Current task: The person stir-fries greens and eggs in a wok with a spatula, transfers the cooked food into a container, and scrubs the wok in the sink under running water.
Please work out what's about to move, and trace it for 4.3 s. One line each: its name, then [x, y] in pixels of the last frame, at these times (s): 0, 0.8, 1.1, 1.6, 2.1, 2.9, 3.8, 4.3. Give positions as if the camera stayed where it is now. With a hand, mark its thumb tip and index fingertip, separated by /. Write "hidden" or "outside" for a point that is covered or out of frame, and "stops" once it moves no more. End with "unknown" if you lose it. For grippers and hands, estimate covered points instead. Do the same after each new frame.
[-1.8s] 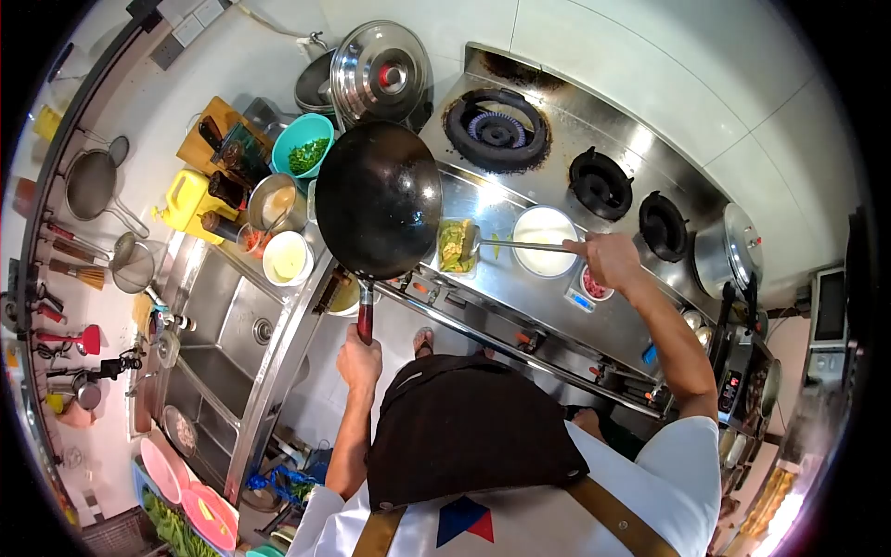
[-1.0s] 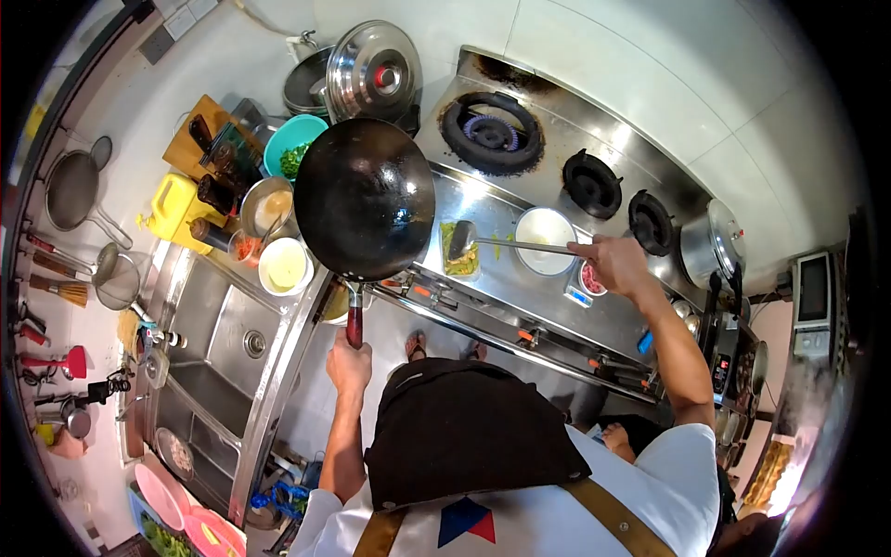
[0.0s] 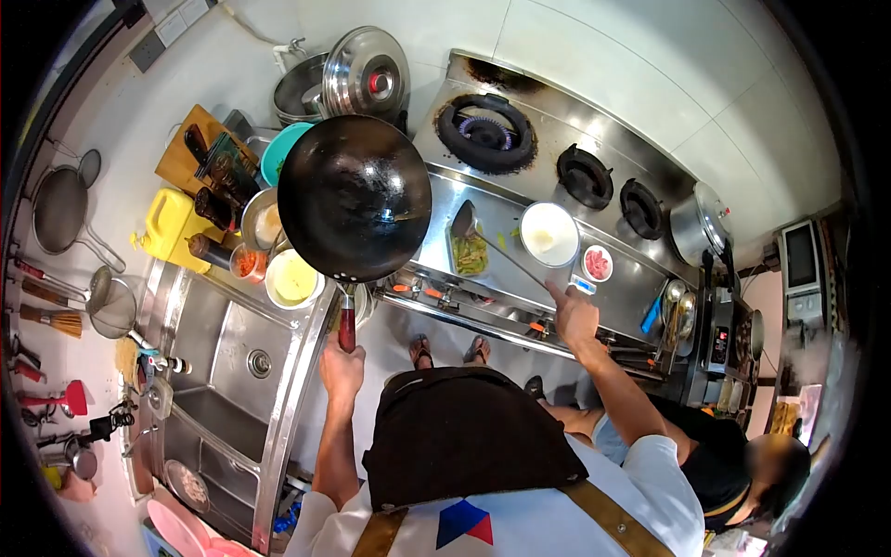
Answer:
black wok with red handle: [354, 201] [357, 202] [354, 203] [328, 247] [224, 412] [224, 359] [245, 347] [238, 349]
long metal spatula: [504, 256] [502, 262] [534, 264] [524, 263] [314, 310] [216, 388] [225, 363] [202, 363]
left hand: [357, 349]/[348, 343] [354, 349]/[345, 340] [355, 353]/[347, 348] [360, 409]/[352, 409] [301, 518]/[299, 521] [234, 415]/[231, 413] [274, 421]/[275, 423] [262, 430]/[261, 429]
right hand: [564, 307]/[551, 283] [556, 327]/[550, 300] [583, 331]/[576, 307] [554, 336]/[554, 320] [406, 389]/[395, 375] [239, 409]/[247, 408] [238, 370]/[240, 373] [210, 348]/[214, 350]

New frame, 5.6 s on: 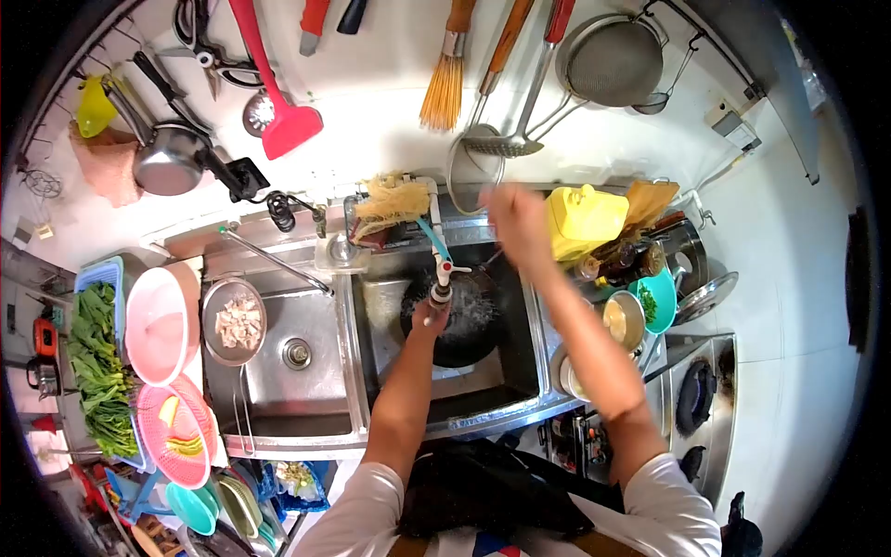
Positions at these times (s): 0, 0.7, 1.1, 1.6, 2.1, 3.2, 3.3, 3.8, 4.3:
long metal spatula: [482, 266] [420, 366] [424, 389] [430, 389] [422, 389] [427, 369] [429, 364] [419, 386] [413, 381]
bamboo wok brush: [447, 70] [541, 224] [437, 365] [446, 353] [448, 357] [439, 354] [452, 344] [453, 354] [455, 344]
left hand: [433, 296]/[439, 289] [419, 403]/[418, 412] [420, 422]/[410, 430] [425, 427]/[413, 433] [418, 429]/[406, 434] [435, 379]/[430, 384] [428, 381]/[428, 387] [405, 424]/[401, 437] [404, 426]/[403, 441]
right hand: [485, 196]/[486, 213] [532, 178]/[546, 138] [457, 379]/[458, 366] [454, 375]/[454, 362] [460, 378]/[460, 366] [466, 380]/[463, 364] [469, 375]/[469, 356] [461, 371]/[464, 369] [462, 364]/[459, 357]

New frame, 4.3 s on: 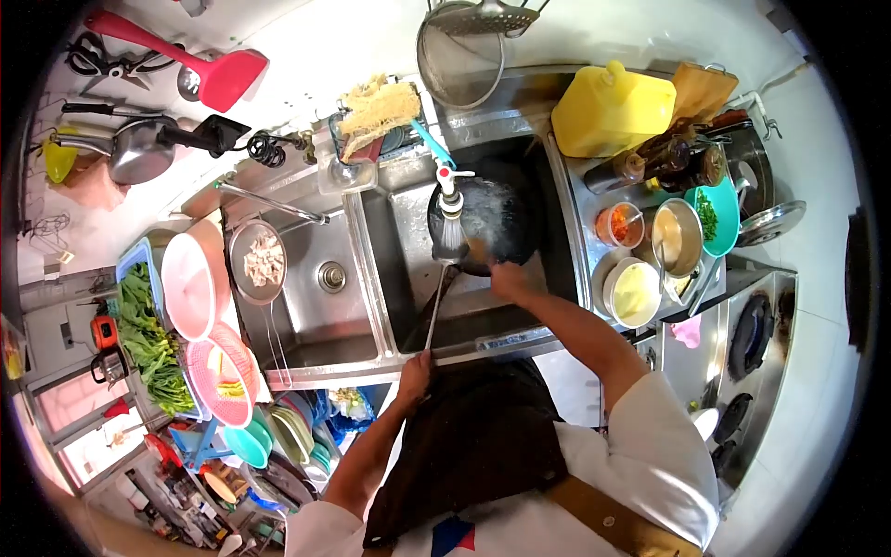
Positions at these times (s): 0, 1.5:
long metal spatula: [437, 299] [396, 291]
bamboo wok brush: [484, 255] [504, 257]
left hand: [427, 349]/[429, 364] [402, 347]/[412, 367]
right hand: [493, 277]/[491, 268] [504, 266]/[509, 261]

